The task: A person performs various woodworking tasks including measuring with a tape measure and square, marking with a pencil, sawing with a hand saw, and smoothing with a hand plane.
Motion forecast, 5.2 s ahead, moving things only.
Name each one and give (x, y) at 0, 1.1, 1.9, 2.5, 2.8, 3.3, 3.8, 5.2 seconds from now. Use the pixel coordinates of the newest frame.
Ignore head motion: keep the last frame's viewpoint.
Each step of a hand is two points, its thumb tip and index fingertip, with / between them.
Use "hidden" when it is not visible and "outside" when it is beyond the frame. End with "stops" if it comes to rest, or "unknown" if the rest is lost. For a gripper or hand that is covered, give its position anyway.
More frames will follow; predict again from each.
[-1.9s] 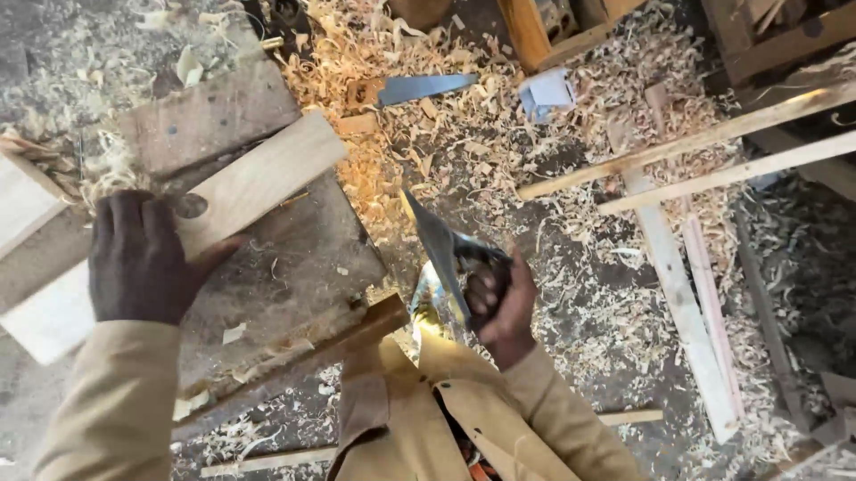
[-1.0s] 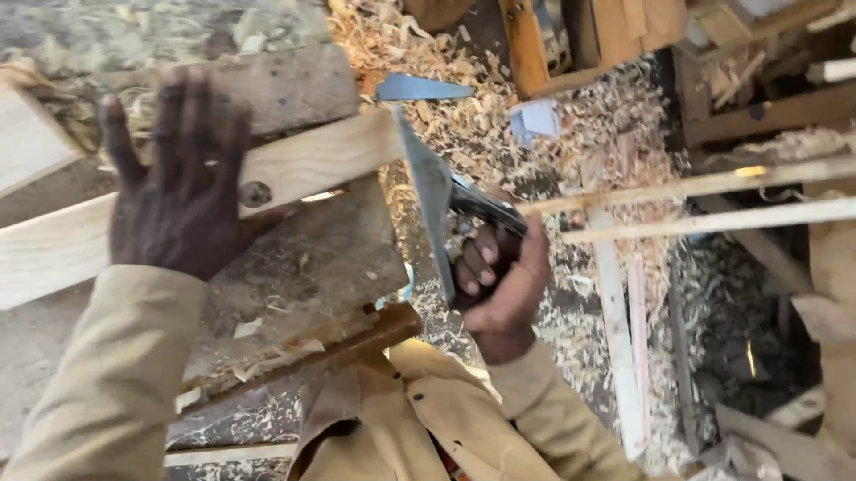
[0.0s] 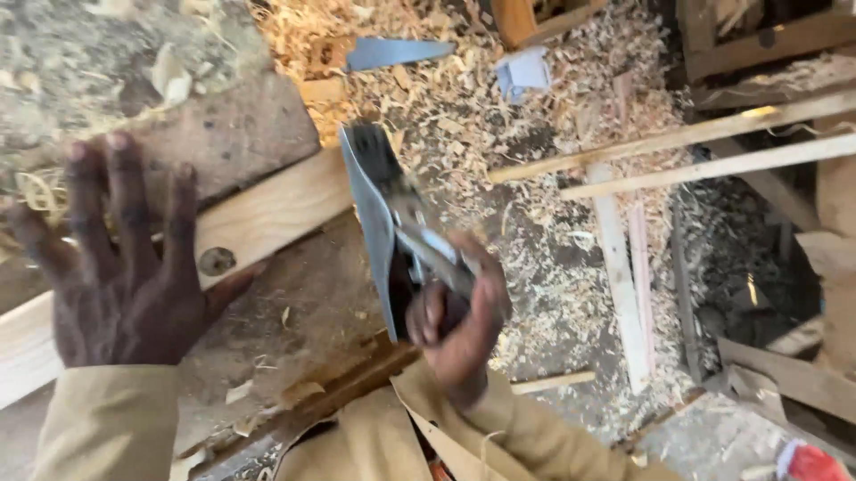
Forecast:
metal hand plane: (395, 230) (395, 172) (388, 165) (408, 203) (406, 133) (475, 346) (515, 316) (409, 233)
pale wooden plank with a large dark knot: (140, 281) (145, 278) (138, 284) (151, 290) (154, 264) (193, 369) (128, 321) (147, 273)
left hand: (283, 278)/(180, 168) (291, 268)/(185, 164) (282, 271)/(182, 159) (279, 260)/(189, 155) (272, 266)/(191, 162) (252, 320)/(207, 252) (216, 350)/(212, 385) (317, 247)/(246, 123)
right hand: (482, 268)/(446, 232) (500, 187)/(462, 170) (479, 213)/(443, 179) (505, 204)/(464, 208) (491, 147)/(469, 188) (521, 322)/(506, 340) (569, 302)/(541, 315) (492, 272)/(460, 235)

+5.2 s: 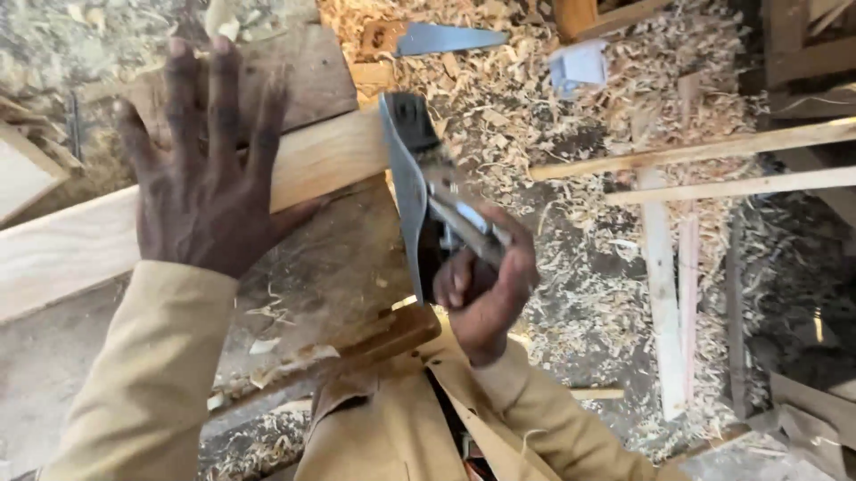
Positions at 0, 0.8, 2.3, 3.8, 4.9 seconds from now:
metal hand plane: (428, 198) (413, 184) (440, 153) (487, 242) outside
pale wooden plank with a large dark knot: (167, 214) (187, 202) (192, 234) (234, 150) outside
left hand: (336, 210)/(272, 70) (346, 203)/(263, 64) (330, 200)/(258, 63) (316, 200)/(224, 81) unknown
right hand: (512, 244)/(482, 205) (514, 221)/(474, 180) (525, 136)/(504, 188) (563, 262)/(530, 294) outside

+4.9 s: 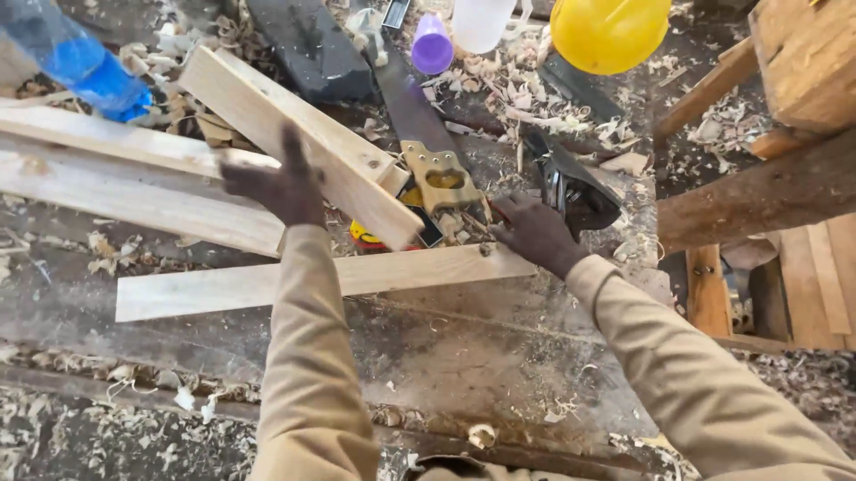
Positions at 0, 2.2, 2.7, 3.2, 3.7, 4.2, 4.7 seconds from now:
metal hand plane: (568, 184) (568, 184) (568, 184) (588, 191) (609, 205) (824, 428) outside
pale wooden plank with a large dark knot: (297, 147) (242, 137) (242, 137) (242, 137) (242, 137) hidden hidden
pale wooden plank with a small knot near its end: (334, 278) (334, 278) (334, 278) (341, 270) (337, 281) (347, 251) (406, 302)
hand saw with a light wooden handle: hidden hidden (559, 218) (657, 236) stops
left hand: (291, 131)/(227, 160) (583, 297)/(564, 285) (564, 325)/(553, 306) (514, 307)/(502, 268) (508, 298)/(521, 269) (502, 241)/(517, 223) (612, 350)/(620, 305)

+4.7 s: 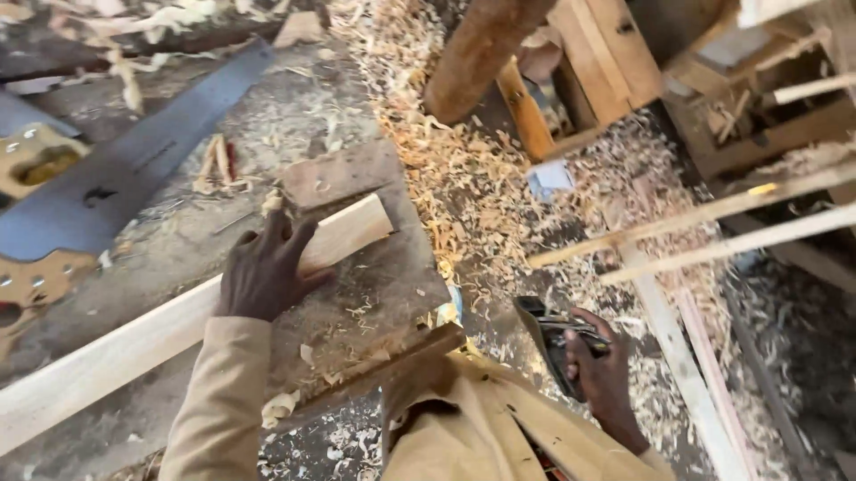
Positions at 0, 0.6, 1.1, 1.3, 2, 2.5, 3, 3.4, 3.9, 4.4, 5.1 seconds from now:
metal hand plane: (555, 341) (495, 278) (440, 199) (460, 250) (454, 243) (460, 238) (449, 235) (457, 233) (447, 208) (447, 230) (424, 191)
pale wooden plank with a small knot near its end: (174, 321) (201, 288) (195, 291) (204, 309) (196, 305) (200, 302) (204, 302) (198, 290) (198, 288) (208, 296) (198, 287)
left hand: (337, 270)/(311, 221) (389, 246)/(382, 161) (389, 225)/(369, 145) (391, 239)/(370, 147) (400, 226)/(379, 143) (389, 227)/(369, 140) (395, 222)/(376, 146) (397, 230)/(375, 142) stops
right hand: (569, 333)/(572, 310) (576, 268)/(545, 277) (513, 205)/(503, 229) (523, 227)/(510, 252) (525, 220)/(513, 237) (527, 226)/(505, 231) (517, 213)/(502, 235) (527, 214)/(504, 223) (520, 209)/(496, 203) (517, 215)/(501, 237) (501, 204)/(478, 195)

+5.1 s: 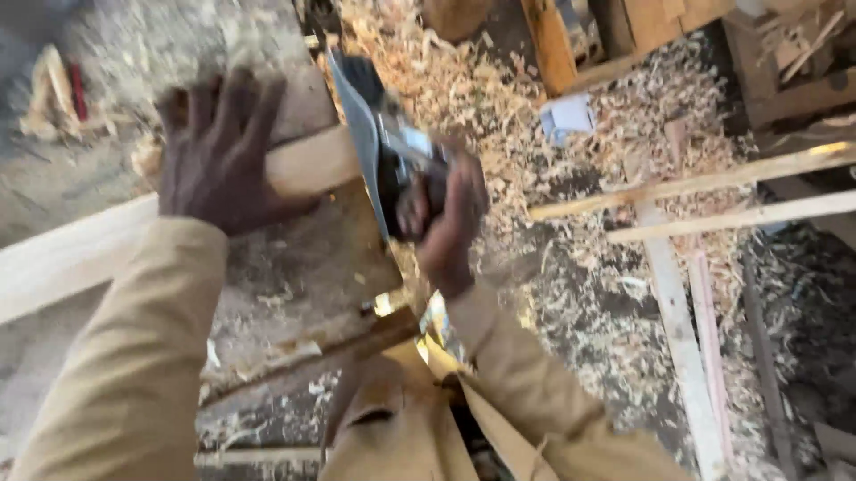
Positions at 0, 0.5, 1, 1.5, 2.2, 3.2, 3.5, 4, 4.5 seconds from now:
metal hand plane: (379, 144) (393, 139) (378, 165) (378, 153) (392, 147) (394, 197) (384, 147) (406, 159) (418, 178)
pale wooden plank with a small knot near its end: (147, 234) (144, 236) (138, 229) (143, 230) (136, 225) (128, 242) (146, 231) (167, 222) (159, 212)
left hand: (321, 208)/(278, 84) (317, 205)/(272, 88) (320, 202)/(271, 88) (319, 202)/(271, 83) (319, 200)/(272, 77) (323, 204)/(276, 82) (324, 199)/(276, 82) (336, 194)/(277, 85) (323, 196)/(277, 75)
right hand: (456, 184)/(427, 166) (478, 142)/(439, 152) (460, 199)/(431, 192) (465, 177)/(432, 159) (486, 174)/(449, 161) (480, 217)/(451, 195) (473, 170)/(438, 155) (490, 168)/(455, 156) (501, 192)/(469, 197)

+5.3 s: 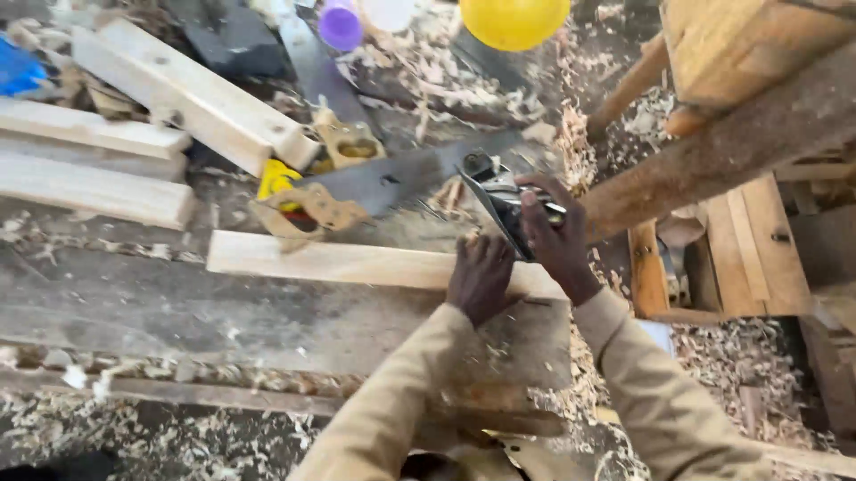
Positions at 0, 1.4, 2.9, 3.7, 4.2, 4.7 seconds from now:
metal hand plane: (506, 207) (434, 119) (434, 119) (434, 119) (434, 119) hidden
pale wooden plank with a small knot near its end: (388, 267) (358, 310) (358, 310) (358, 310) (364, 319) (378, 338)
hand saw with a light wooden handle: (381, 180) (379, 168) (361, 145) stops
yellow tape measure: (278, 182) (278, 182) (373, 361) (180, 371) (159, 362) (172, 399)
left hand: (519, 302)/(512, 251) (273, 175)/(237, 160) (385, 371)/(391, 349) (190, 321)/(192, 318) (189, 294)/(173, 307) (206, 327)/(189, 343)
right hand: (525, 197)/(516, 183) (460, 221)/(472, 228) (394, 356)/(397, 346) (569, 290)/(572, 306) (564, 299)/(562, 304) (595, 324)/(585, 316)

